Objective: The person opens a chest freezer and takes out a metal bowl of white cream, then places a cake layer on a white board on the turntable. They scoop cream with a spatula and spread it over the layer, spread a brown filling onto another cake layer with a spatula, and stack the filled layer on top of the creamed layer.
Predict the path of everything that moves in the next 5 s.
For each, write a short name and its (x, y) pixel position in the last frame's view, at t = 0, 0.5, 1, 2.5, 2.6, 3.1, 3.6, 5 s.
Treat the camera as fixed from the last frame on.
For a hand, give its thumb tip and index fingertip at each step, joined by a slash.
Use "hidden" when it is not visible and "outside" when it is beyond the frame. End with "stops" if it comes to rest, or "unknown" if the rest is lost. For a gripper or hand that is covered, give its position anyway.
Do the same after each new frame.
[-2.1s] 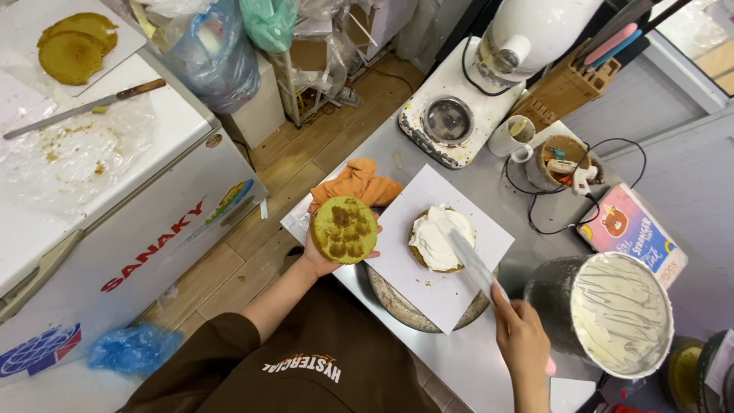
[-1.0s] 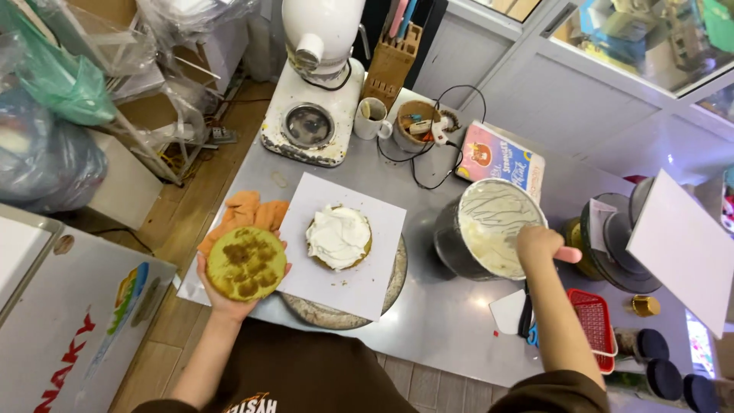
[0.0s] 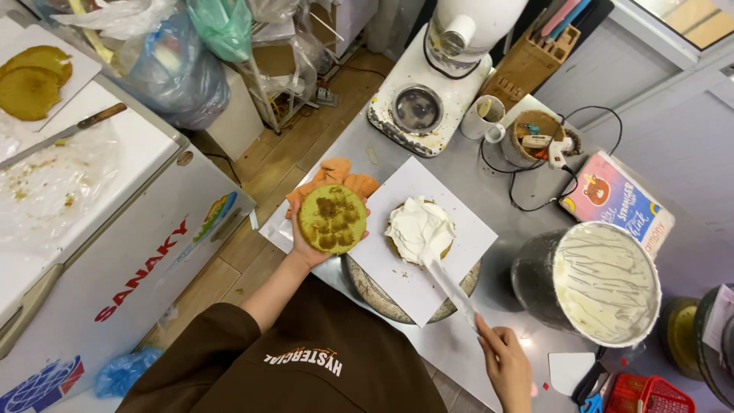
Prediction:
green cake layer: (333, 219) (333, 221) (355, 202) (423, 230) (425, 229) (419, 225) (420, 213) (437, 213)
pink-handled spatula: (464, 307) (456, 278) (487, 285) (490, 272) (491, 273) (486, 269) (614, 311) (547, 384)
white square cake board: (420, 241) (420, 241) (420, 241) (408, 239) (408, 239) (406, 238) (407, 229) (423, 232)
round metal turntable: (413, 264) (413, 264) (413, 264) (412, 262) (414, 263) (409, 260) (411, 250) (411, 247)
left hand: (291, 195)/(348, 188) (290, 197)/(349, 193) (322, 190)/(360, 164) (413, 275)/(461, 240) (420, 275)/(465, 237) (392, 268)/(421, 230) (346, 221)/(333, 196) (373, 198)/(370, 180)
right hand: (482, 336)/(480, 313) (479, 307)/(478, 286) (479, 317)/(491, 301) (450, 290)/(479, 279) (450, 290)/(479, 279) (444, 291)/(474, 281) (568, 328)/(596, 317) (531, 389)/(548, 378)

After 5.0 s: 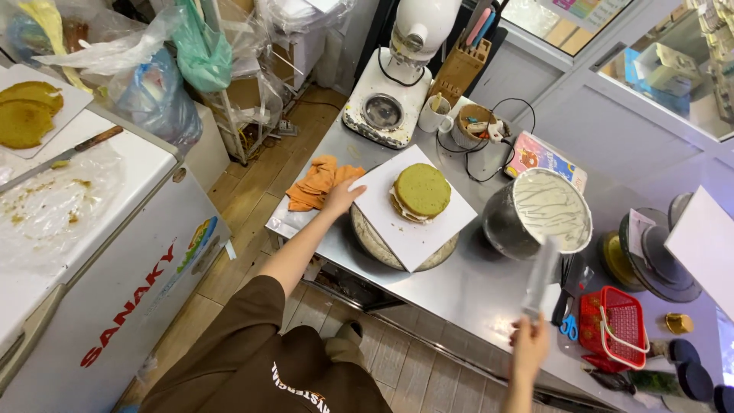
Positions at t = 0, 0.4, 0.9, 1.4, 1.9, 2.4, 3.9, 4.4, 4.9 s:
green cake layer: (422, 189) (414, 193) (420, 197) (420, 197) (420, 197) (420, 197) (411, 196) (411, 219) (425, 217)
pink-handled spatula: (536, 293) (606, 242) (547, 230) (573, 231) stops
white square cake board: (413, 208) (408, 211) (409, 211) (409, 211) (409, 211) (409, 211) (402, 206) (400, 226) (409, 221)
cream-covered cake base: (413, 204) (408, 208) (410, 210) (410, 210) (410, 210) (410, 210) (403, 208) (398, 229) (413, 229)
small orange cloth: (321, 180) (321, 180) (310, 190) (313, 237) (234, 253) (395, 310) (458, 282) stops
left hand: (365, 188)/(358, 177) (356, 196)/(346, 182) (322, 195)/(304, 173) (293, 236)/(306, 221) (230, 251)/(238, 240) (354, 258)/(361, 223) (355, 230)/(336, 207) (316, 220)/(328, 214) (324, 224)/(353, 242)
right hand: (523, 316)/(534, 306) (596, 241)/(596, 225) (541, 239)/(543, 216) (334, 243)/(336, 209) (255, 263)/(251, 254) (410, 306)/(401, 301) (441, 230)/(447, 226) (429, 255)/(435, 253) (437, 259)/(442, 259)

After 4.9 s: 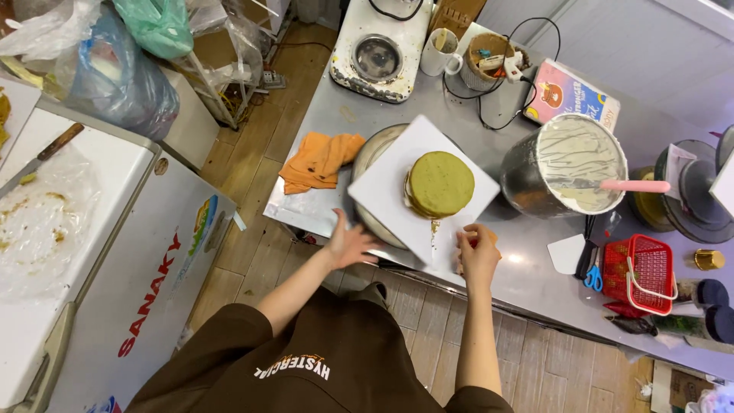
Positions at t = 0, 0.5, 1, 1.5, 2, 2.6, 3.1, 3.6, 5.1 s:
green cake layer: (442, 182) (429, 161) (422, 177) (440, 182) (435, 160) (432, 159) (432, 159) (438, 156) (458, 176)
pink-handled spatula: (611, 185) (611, 185) (611, 185) (611, 185) (594, 182) (634, 155) (601, 184) (656, 183) (495, 134)
white square cake board: (424, 189) (417, 171) (413, 184) (426, 192) (423, 172) (420, 173) (420, 173) (426, 169) (434, 188)
cream-covered cake base: (430, 197) (419, 176) (410, 190) (429, 197) (427, 174) (426, 176) (426, 176) (428, 173) (438, 186)
round metal turntable: (411, 187) (417, 192) (416, 181) (412, 181) (408, 167) (408, 173) (408, 173) (412, 168) (421, 173)
left hand: (331, 205)/(366, 217) (313, 197)/(351, 204) (327, 183)/(325, 173) (399, 233)/(384, 219) (413, 221)/(402, 220) (366, 187)/(342, 174) (363, 190)/(348, 183) (376, 197)/(366, 190) (383, 201)/(378, 196)
right hand: (458, 234)/(464, 232) (428, 222)/(433, 219) (376, 263)/(370, 257) (552, 292)/(554, 292) (606, 180)/(595, 170) (634, 158)/(635, 158) (596, 186)/(599, 184) (678, 204)/(672, 200) (490, 139)/(490, 136)

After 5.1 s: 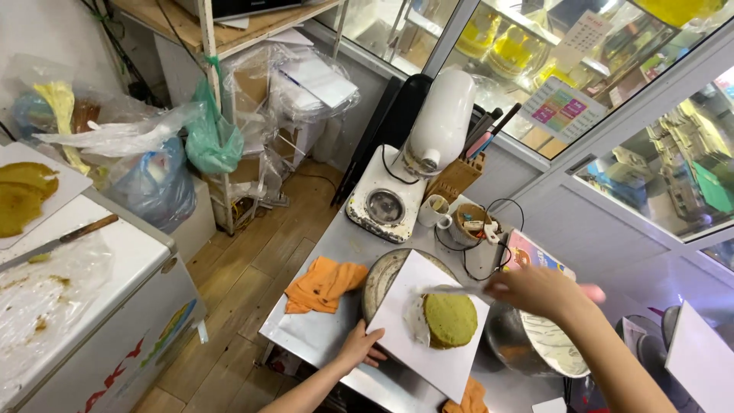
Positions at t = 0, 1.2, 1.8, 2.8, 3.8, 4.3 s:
green cake layer: (451, 317) (442, 318) (426, 309) (434, 304) (443, 296) (447, 305)
pink-handled spatula: (493, 290) (562, 376) outside (578, 338) (561, 334) (602, 329)
white square cake board: (429, 325) (426, 325) (414, 319) (420, 311) (425, 310) (430, 322)
cream-covered cake base: (432, 324) (426, 330) (413, 320) (424, 318) (430, 311) (434, 320)
left hand: (382, 331)/(376, 325) (374, 331)/(385, 355) (361, 343)/(371, 355) (371, 329)/(371, 338) (379, 324)/(376, 335) (372, 310)/(374, 314)
right hand: (491, 295)/(489, 292) (574, 391)/(595, 392) outside (588, 335)/(586, 340) (559, 332)/(557, 325) (611, 350)/(608, 336)

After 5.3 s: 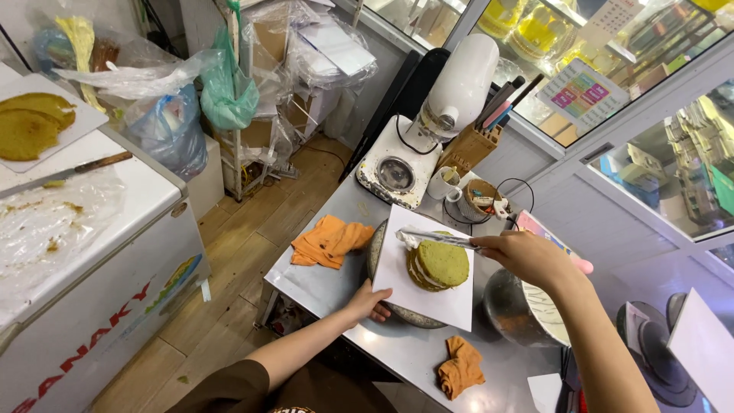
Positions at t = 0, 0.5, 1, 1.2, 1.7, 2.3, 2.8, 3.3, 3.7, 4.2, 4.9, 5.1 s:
green cake layer: (443, 259) (442, 258) (436, 248) (440, 248) (444, 247) (445, 247) (444, 251) (445, 247) (444, 250) (446, 246) (455, 247) (454, 247)
pink-handled spatula: (482, 244) (481, 245) (486, 225) (477, 234) (447, 235) (440, 217) (441, 229) (446, 235) (453, 237) (536, 224) (550, 354) (560, 350)
white square cake board: (424, 267) (423, 268) (419, 257) (423, 257) (426, 256) (426, 254) (428, 255) (427, 252) (427, 259) (428, 259) (439, 258) (437, 256)
cream-covered cake base: (427, 271) (425, 270) (420, 261) (425, 260) (429, 260) (428, 257) (429, 263) (429, 257) (430, 260) (429, 256) (438, 258) (438, 257)
round metal turntable: (420, 271) (417, 271) (415, 262) (420, 260) (421, 261) (420, 256) (420, 258) (421, 253) (423, 253) (421, 255) (430, 259) (431, 256)
left hand: (390, 290)/(382, 287) (387, 287)/(381, 284) (388, 281)/(381, 276) (389, 273)/(384, 272) (381, 264)/(383, 269) (389, 280)/(388, 282) (396, 294)/(393, 289) (388, 276)/(387, 273) (379, 253)/(380, 252) (379, 249)/(381, 251) (392, 275)/(392, 272) (392, 275)/(393, 271)
right hand: (483, 254)/(473, 243) (482, 251)/(472, 242) (488, 231)/(478, 225) (479, 237)/(472, 233) (453, 239)/(455, 241) (446, 217)/(450, 215) (446, 229)/(450, 228) (455, 238)/(454, 237) (456, 242)/(454, 239) (541, 242)/(537, 227) (538, 373)/(545, 362) unknown

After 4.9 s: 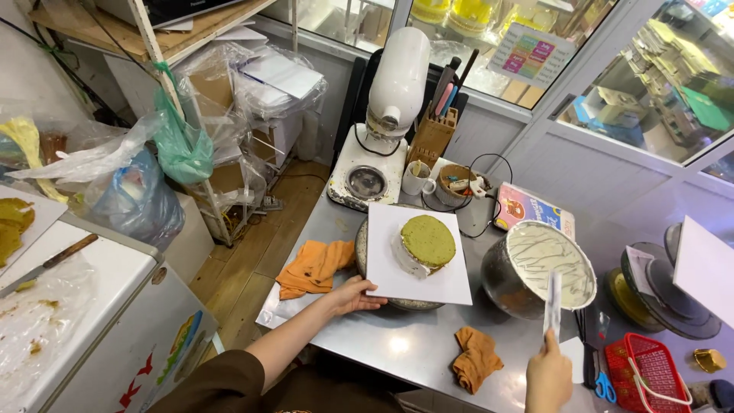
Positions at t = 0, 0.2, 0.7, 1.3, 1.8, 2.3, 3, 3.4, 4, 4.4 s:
pink-handled spatula: (552, 321) (560, 314) (578, 300) (599, 283) (607, 278) (552, 286) (544, 277) (563, 281) (563, 274) (487, 232)
left hand: (374, 284)/(375, 280) (374, 284)/(376, 279) (377, 292)/(377, 285) (379, 292)/(378, 284) (365, 291)/(367, 290) (365, 295)/(367, 288) (368, 293)/(365, 289) (359, 297)/(358, 291) (346, 247)/(354, 258) (375, 293)/(373, 275)

